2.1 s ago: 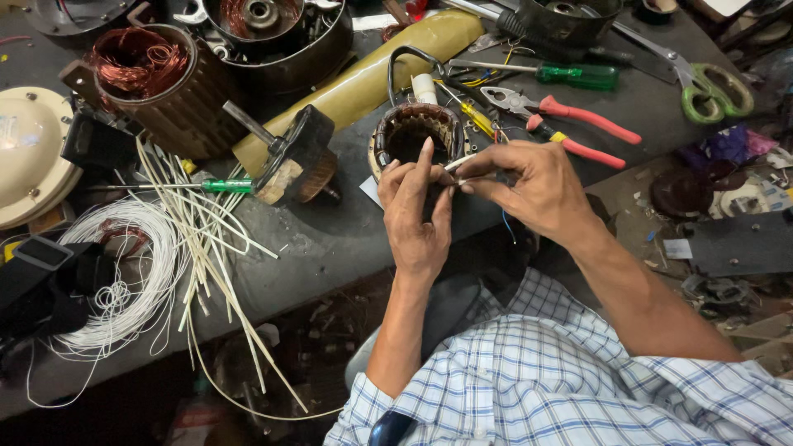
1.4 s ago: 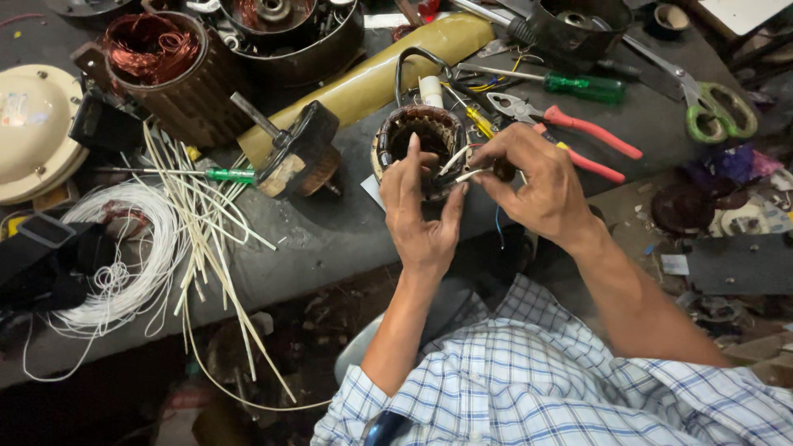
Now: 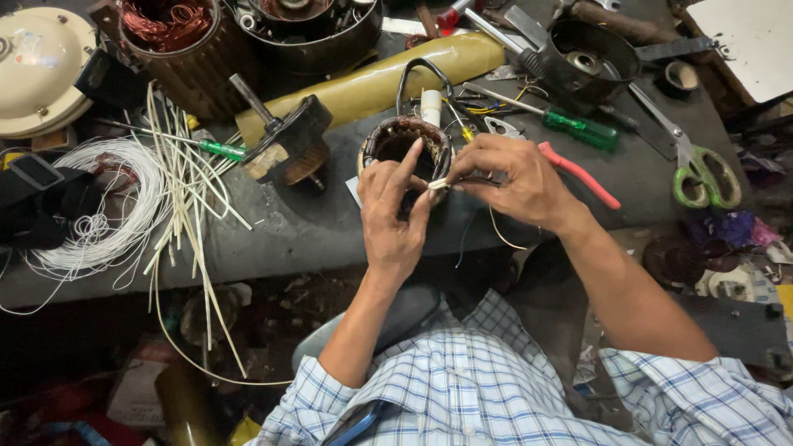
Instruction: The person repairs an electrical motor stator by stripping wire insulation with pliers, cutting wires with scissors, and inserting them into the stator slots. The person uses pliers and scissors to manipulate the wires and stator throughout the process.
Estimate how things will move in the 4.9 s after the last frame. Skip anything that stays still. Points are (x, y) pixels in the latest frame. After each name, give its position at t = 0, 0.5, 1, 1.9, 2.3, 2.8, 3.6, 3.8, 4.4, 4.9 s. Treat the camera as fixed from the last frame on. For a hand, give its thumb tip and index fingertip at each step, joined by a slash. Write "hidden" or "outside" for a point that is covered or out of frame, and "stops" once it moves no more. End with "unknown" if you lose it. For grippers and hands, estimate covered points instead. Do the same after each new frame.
small motor stator with lead wires: (405, 157) (404, 159) (405, 158) (413, 159) (412, 157) (408, 149) (398, 145) (401, 148) (393, 149) (389, 149)
left hand: (432, 195)/(418, 144) (431, 193)/(421, 143) (429, 193)/(417, 142) (427, 195)/(411, 140) (429, 206)/(401, 141) (423, 215)/(379, 152) (417, 207)/(373, 149) (418, 206)/(376, 152) (413, 195)/(366, 136) (410, 195)/(364, 131)
right hand: (460, 193)/(455, 175) (457, 185)/(452, 166) (524, 169)/(523, 147) (459, 169)/(443, 149) (456, 206)/(462, 192) (460, 176)/(451, 156) (432, 157)/(421, 134) (436, 151)/(424, 133) (426, 160)/(411, 135) (432, 169)/(430, 135)

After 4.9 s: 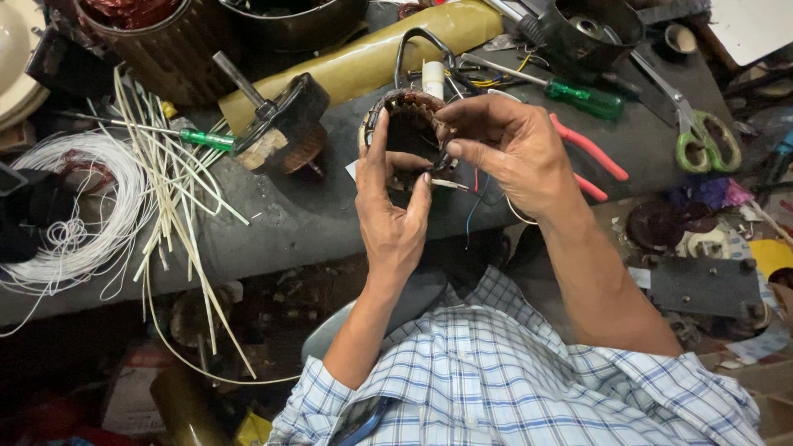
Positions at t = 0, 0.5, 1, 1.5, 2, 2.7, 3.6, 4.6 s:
small motor stator with lead wires: (405, 133) (411, 133) (407, 133) (411, 135) (415, 137) (420, 136) (426, 136) (435, 115)
left hand: (429, 181)/(379, 114) (428, 176)/(377, 110) (438, 164)/(389, 89) (448, 147)/(403, 65) (447, 146)/(408, 56) (450, 149)/(402, 50) (446, 154)/(383, 48) (451, 152)/(393, 76)
right hand: (453, 152)/(448, 116) (457, 148)/(464, 125) (459, 141)/(458, 119) (457, 153)/(460, 126) (449, 160)/(452, 120) (447, 166)/(467, 118) (446, 160)/(472, 121) (451, 169)/(486, 155)

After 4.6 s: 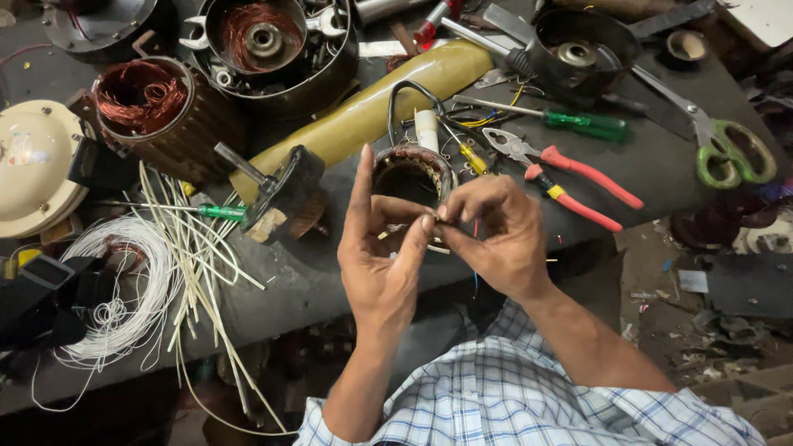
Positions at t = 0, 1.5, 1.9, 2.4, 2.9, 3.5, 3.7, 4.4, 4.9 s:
red-handled pliers: (546, 166) (546, 166) (546, 166) (546, 166) (546, 166) (546, 166) (538, 167) (561, 166) (526, 242)
small motor stator with lead wires: (410, 183) (389, 188) (386, 191) (386, 195) (386, 198) (391, 204) (389, 207) stops
left hand: (430, 220)/(363, 154) (437, 245)/(397, 166) (436, 243)/(384, 165) (429, 237)/(364, 166) (427, 226)/(352, 166) (432, 235)/(375, 168) (425, 242)/(390, 169) (414, 242)/(376, 161) (412, 242)/(379, 159)
right hand: (436, 230)/(469, 216) (442, 243)/(477, 230) (443, 244)/(475, 227) (435, 242)/(462, 232) (442, 230)/(451, 203) (465, 216)/(463, 194) (527, 206)/(537, 171) (580, 210)/(603, 200) (548, 306)/(535, 267)

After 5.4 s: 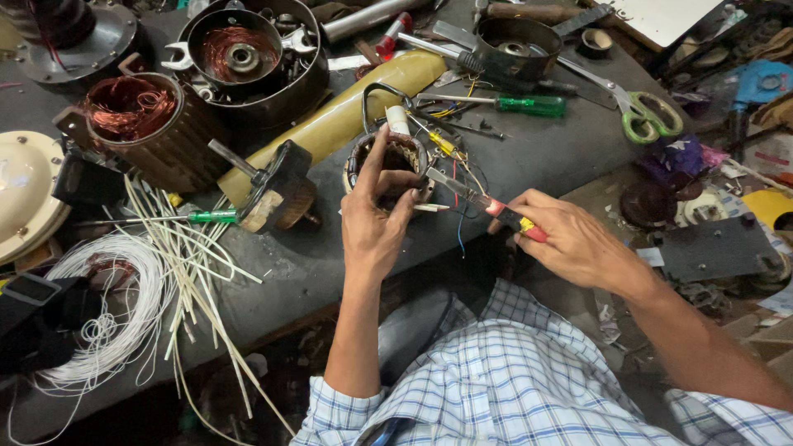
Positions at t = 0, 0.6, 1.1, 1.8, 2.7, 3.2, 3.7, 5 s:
red-handled pliers: (496, 208) (494, 213) (491, 213) (498, 202) (491, 203) (492, 205) (491, 209) (486, 221)
right hand: (522, 241)/(505, 223) (510, 246)/(494, 221) (514, 241)/(483, 215) (511, 238)/(500, 200) (516, 234)/(489, 212) (523, 235)/(490, 213) (508, 238)/(488, 217) (511, 251)/(487, 229)

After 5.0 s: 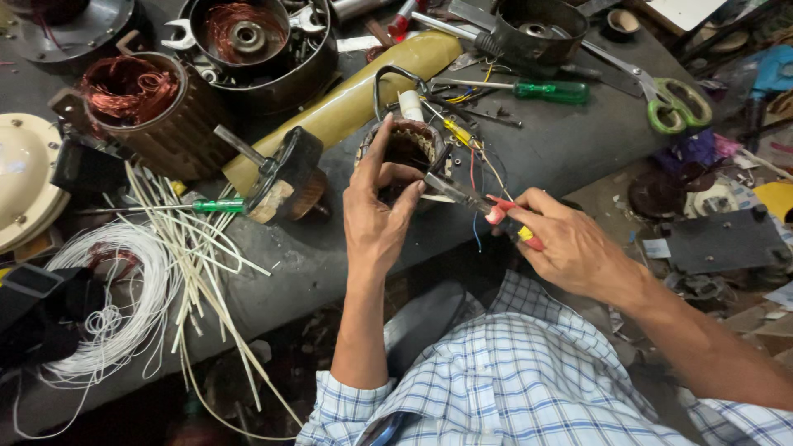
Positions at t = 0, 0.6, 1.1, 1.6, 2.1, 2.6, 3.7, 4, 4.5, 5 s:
red-handled pliers: (497, 212) (498, 216) (498, 218) (496, 218) (486, 224) (493, 226) (502, 263) (485, 261) (477, 249) (476, 250)
small motor stator with lead wires: (401, 159) (402, 161) (402, 161) (402, 161) (401, 164) (413, 168) (432, 176) stops
left hand: (420, 190)/(385, 119) (423, 194)/(387, 116) (423, 192)/(391, 117) (423, 193)/(385, 115) (420, 190)/(382, 111) (423, 178)/(394, 105) (449, 178)/(477, 114) (451, 176)/(471, 115) stops
right hand: (525, 243)/(500, 220) (516, 252)/(499, 220) (513, 254)/(498, 228) (512, 257)/(496, 222) (509, 264)/(486, 220) (517, 262)/(489, 227) (549, 315)/(497, 299) (560, 305)/(484, 294) (537, 301)/(488, 271) (530, 301)/(516, 290)

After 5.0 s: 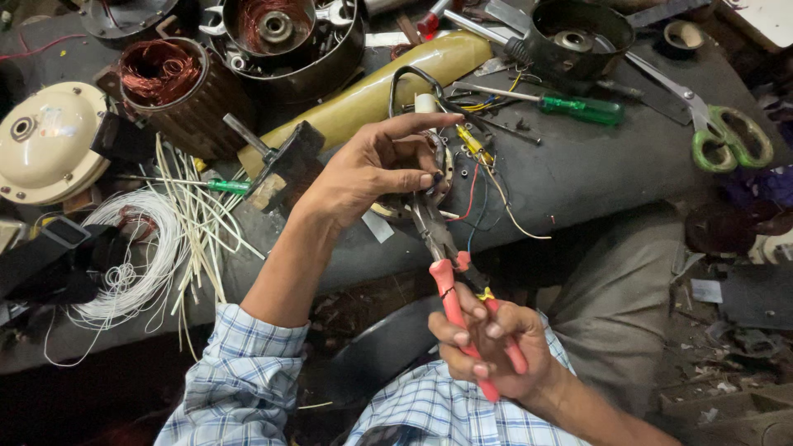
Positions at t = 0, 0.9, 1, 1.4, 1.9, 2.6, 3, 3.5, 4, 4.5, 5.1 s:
red-handled pliers: (451, 266) (458, 267) (458, 267) (478, 268) (505, 240) (509, 235) (513, 224) (521, 213) (519, 210) (514, 220) (528, 190)
left hand: (431, 187)/(456, 119) (427, 182)/(448, 109) (425, 183)/(443, 111) (429, 185)/(448, 110) (433, 185)/(450, 107) (436, 182)/(452, 110) (441, 177)/(451, 100) (441, 175)/(449, 103) (445, 174)/(447, 93) (454, 162)/(463, 92) (450, 152)/(440, 78)
right hand: (498, 331)/(486, 316) (513, 331)/(491, 316) (512, 335)/(488, 319) (529, 344)/(478, 323) (525, 291)/(505, 238) (531, 278)/(505, 235) (542, 255)/(519, 226) (551, 233)/(532, 222) (546, 227)/(527, 208) (534, 254)/(522, 230) (550, 193)/(539, 189)

